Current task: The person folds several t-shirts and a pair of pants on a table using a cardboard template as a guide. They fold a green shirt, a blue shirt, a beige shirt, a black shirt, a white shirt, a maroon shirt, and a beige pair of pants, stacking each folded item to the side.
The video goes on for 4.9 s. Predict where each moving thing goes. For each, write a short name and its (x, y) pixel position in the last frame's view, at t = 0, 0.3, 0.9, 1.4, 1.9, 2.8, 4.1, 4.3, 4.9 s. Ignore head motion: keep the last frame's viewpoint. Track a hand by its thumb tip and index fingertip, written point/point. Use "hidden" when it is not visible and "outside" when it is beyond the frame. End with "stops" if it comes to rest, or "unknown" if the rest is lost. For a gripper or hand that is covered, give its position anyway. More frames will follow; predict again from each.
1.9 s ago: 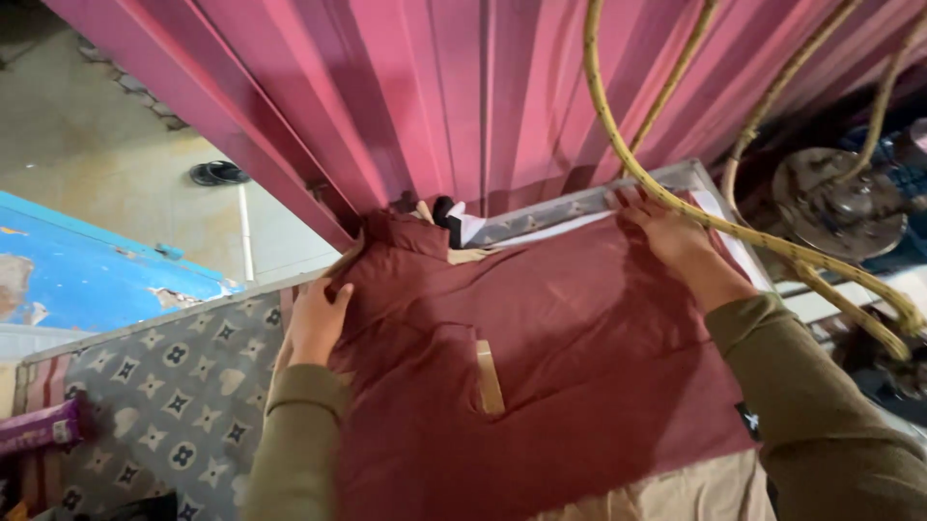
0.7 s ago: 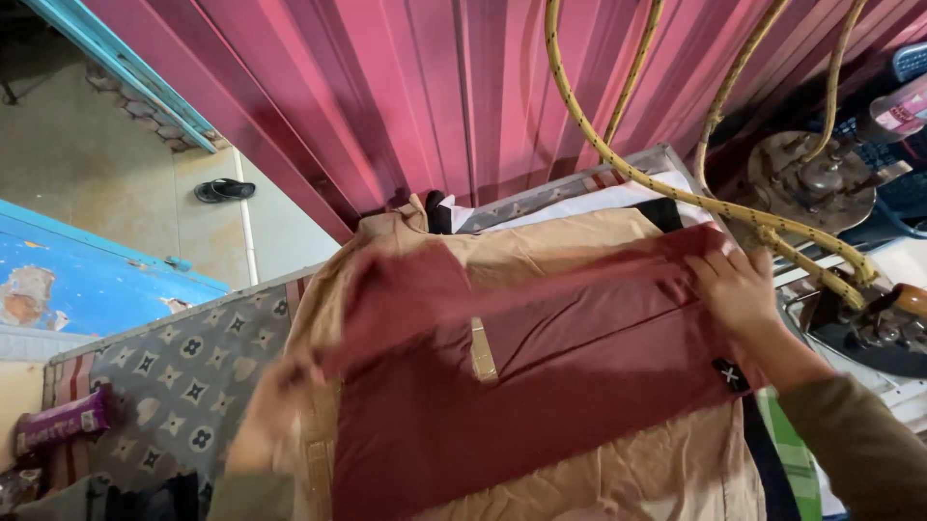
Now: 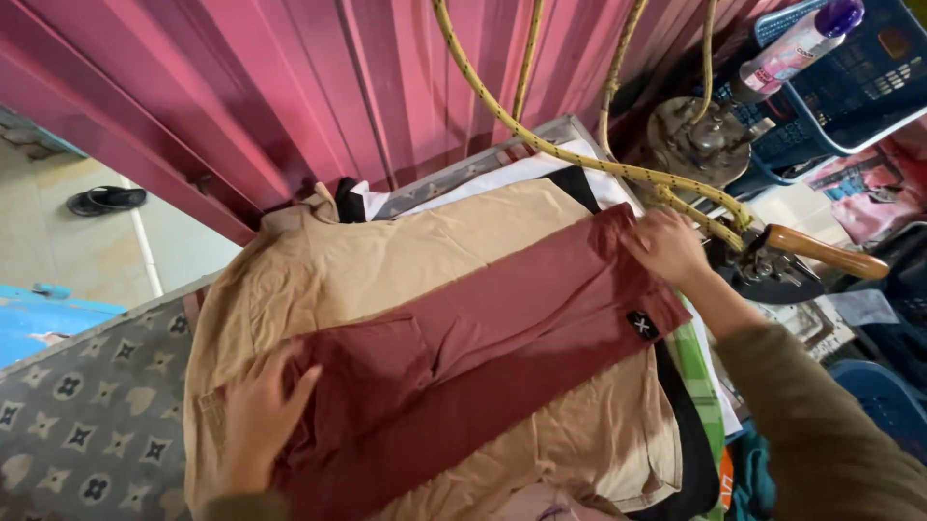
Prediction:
maroon t-shirt: (471, 362) (469, 362) (456, 356) (433, 378) (383, 412) (344, 423) (348, 430) (347, 433) (363, 458)
cardboard folding template: (214, 420) (214, 420) (214, 420) (214, 420) (214, 420) hidden hidden hidden (353, 342)
left hand: (326, 372)/(299, 356) (384, 369)/(379, 336) (324, 418)/(311, 416) (331, 456)/(320, 456) (461, 365)/(456, 344) (237, 411)/(213, 404) (236, 403)/(226, 382) (250, 402)/(231, 383) (218, 383)/(237, 363)
right hand: (624, 246)/(624, 235) (614, 238)/(619, 210) (638, 264)/(649, 250) (608, 289)/(606, 278) (470, 418)/(462, 381) outside/(301, 494) outside outside (476, 381)/(465, 343)

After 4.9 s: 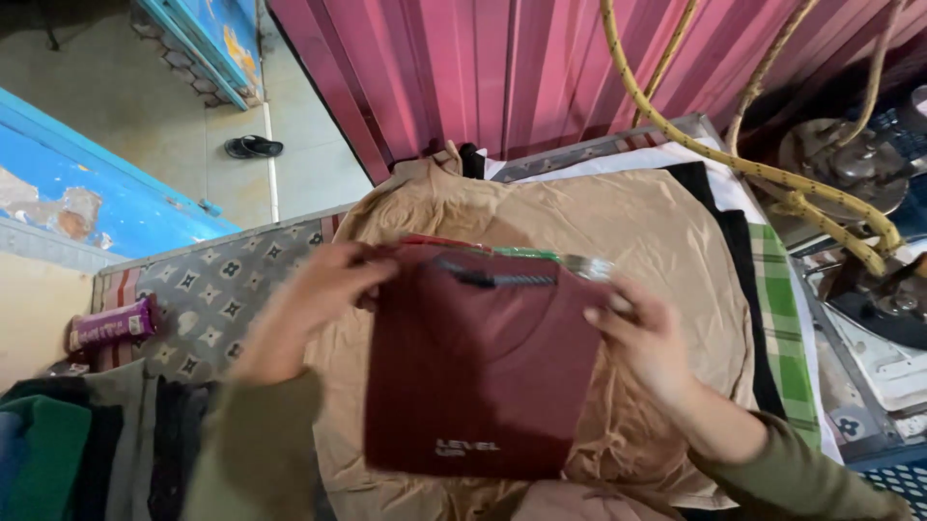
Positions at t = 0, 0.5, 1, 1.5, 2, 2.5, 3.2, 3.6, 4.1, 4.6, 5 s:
maroon t-shirt: (481, 362) (492, 363) outside outside outside outside outside outside hidden hidden hidden
beige buttoned shirt: (608, 253) (608, 253) (608, 253) (608, 253) (608, 253) (608, 253) (541, 342) (548, 334) (536, 341) (521, 300) (517, 297)
cardboard folding template: (500, 256) (503, 294) (185, 332) outside outside outside (386, 348) (371, 372) (354, 269) stops
left hand: (386, 266)/(397, 259) (401, 299)/(397, 291) outside outside outside outside outside outside outside (407, 322)/(403, 302) (462, 370)/(450, 334)
right hand: (593, 320)/(588, 285) (555, 326)/(556, 302) unknown

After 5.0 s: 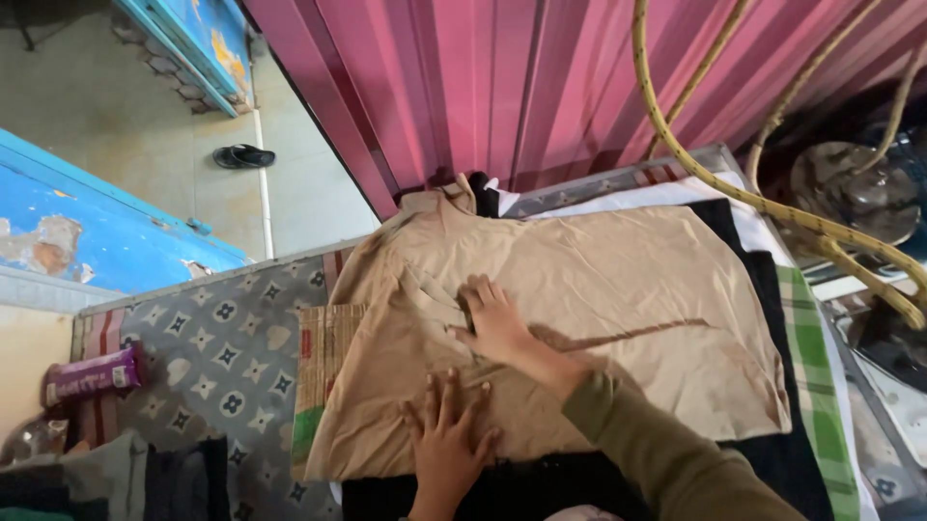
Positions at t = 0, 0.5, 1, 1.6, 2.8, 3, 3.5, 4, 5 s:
beige buttoned shirt: (550, 340) (552, 353) (567, 353) (559, 387) (541, 384) (544, 381) (513, 377) (507, 379) (400, 399)
left hand: (499, 430)/(485, 390) (374, 290)/(349, 270) (361, 255)/(358, 248) (366, 398)/(361, 398) (464, 378)/(468, 340) (470, 381)/(472, 341) (469, 381)/(469, 340) (468, 380)/(460, 356) (324, 324)/(313, 308)
right hand: (454, 333)/(465, 292) (580, 253)/(569, 230) (661, 246)/(659, 233) (714, 374)/(707, 362) (739, 345)/(772, 316) (731, 349)/(771, 335) (659, 360)/(682, 322) (692, 387)/(708, 386) (393, 474)/(376, 407)

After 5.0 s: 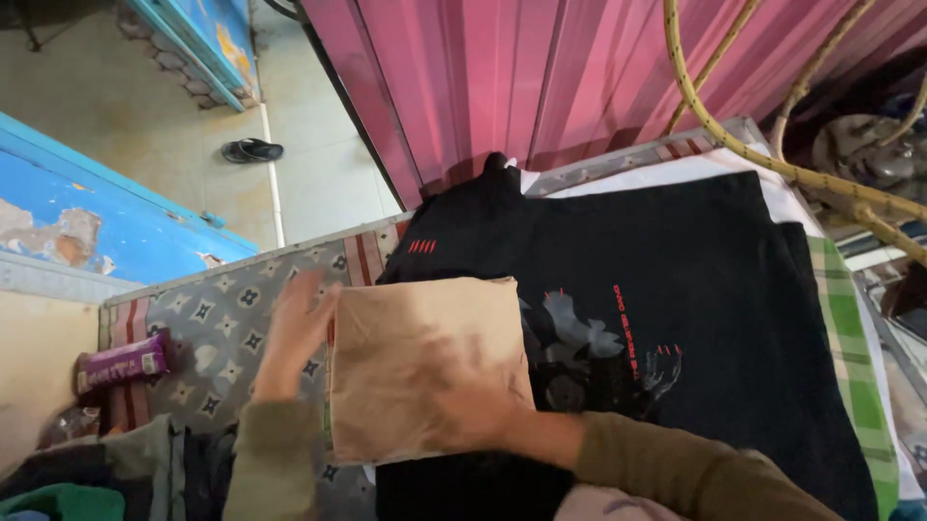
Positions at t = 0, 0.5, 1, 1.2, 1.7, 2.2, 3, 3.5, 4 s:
beige buttoned shirt: (427, 369) (460, 345) (493, 321) (542, 371) (549, 364) outside outside outside outside
cardboard folding template: (329, 398) (437, 327) (532, 265) (621, 276) (539, 312) outside outside outside hidden

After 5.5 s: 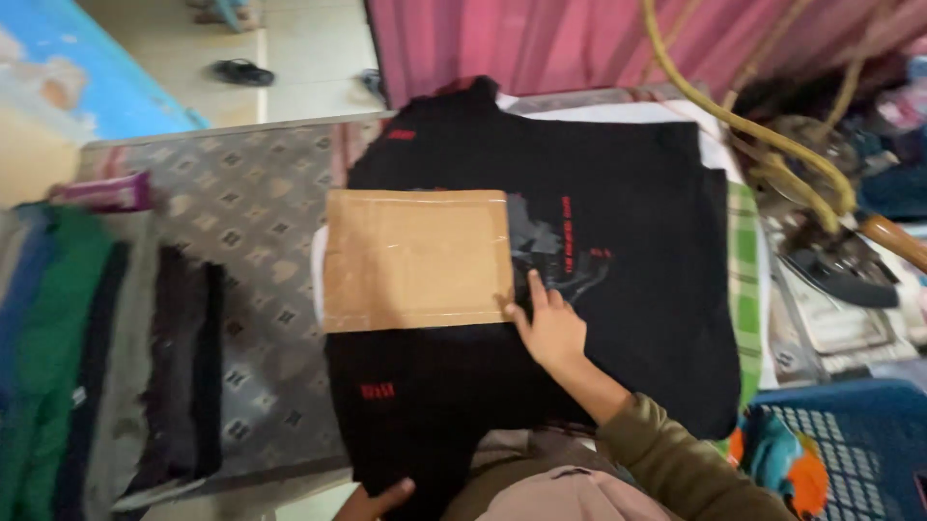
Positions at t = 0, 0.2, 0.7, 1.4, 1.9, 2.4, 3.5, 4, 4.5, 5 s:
black t-shirt with red print: (536, 289) (534, 289) (537, 295) (533, 258) (524, 256) (534, 254) (524, 269) (527, 273) (525, 256) (521, 262)
left hand: (386, 467)/(386, 454) (344, 459)/(365, 442) (375, 261)/(395, 254) (499, 323)/(500, 280) (373, 149)/(358, 131) (395, 134)/(385, 137) (346, 279)/(369, 280) (439, 191)/(421, 155) (433, 241)/(430, 231) (471, 263)/(475, 229)
right hand: (509, 311)/(534, 278) (504, 443)/(498, 380) (718, 324)/(709, 315) (464, 228)/(478, 193) (620, 149)/(608, 126) (635, 154)/(640, 144) (697, 284)/(687, 270) (657, 220)/(658, 189) (676, 224)/(698, 199) (688, 264)/(696, 242)

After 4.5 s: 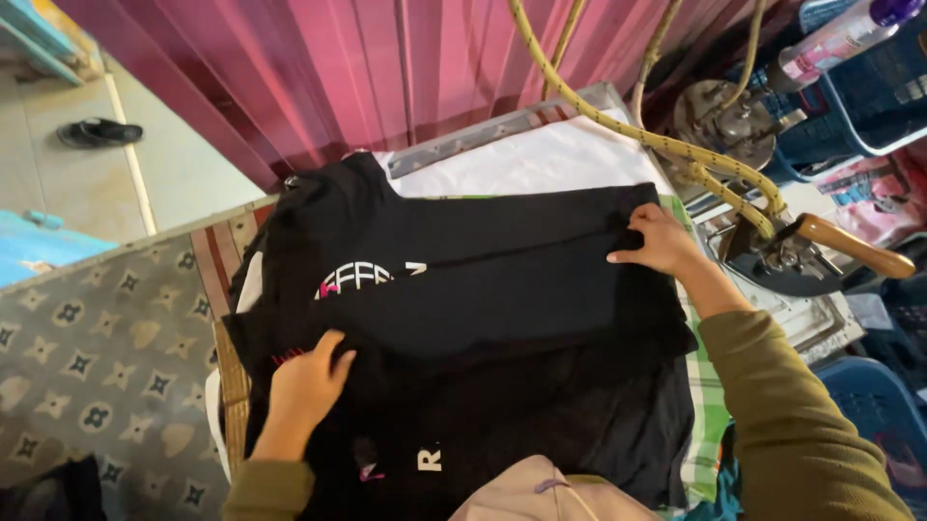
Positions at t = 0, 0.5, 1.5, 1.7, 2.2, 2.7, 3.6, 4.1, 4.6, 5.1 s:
black t-shirt with red print: (463, 326) (460, 338) (439, 359) (432, 361) (365, 386) (323, 412) (395, 424) (429, 369) (432, 363) hidden
cardboard folding template: (232, 398) (232, 398) (232, 398) (232, 398) (232, 398) (203, 393) (372, 415) hidden hidden hidden
left hand: (348, 359)/(343, 345) (394, 387)/(389, 344) (389, 385)/(386, 344) (389, 386)/(384, 344) (412, 363)/(410, 347) (254, 416)/(251, 400) (202, 351)/(249, 363) (353, 311)/(322, 309) (341, 418)/(327, 437) unknown
right hand: (614, 259)/(630, 226) (636, 307)/(638, 275) (596, 326)/(608, 316) (577, 331)/(609, 317) (411, 459)/(391, 411) (361, 428)/(342, 382) (487, 385)/(496, 330) (479, 280)/(476, 293) (465, 281)/(463, 257) unknown

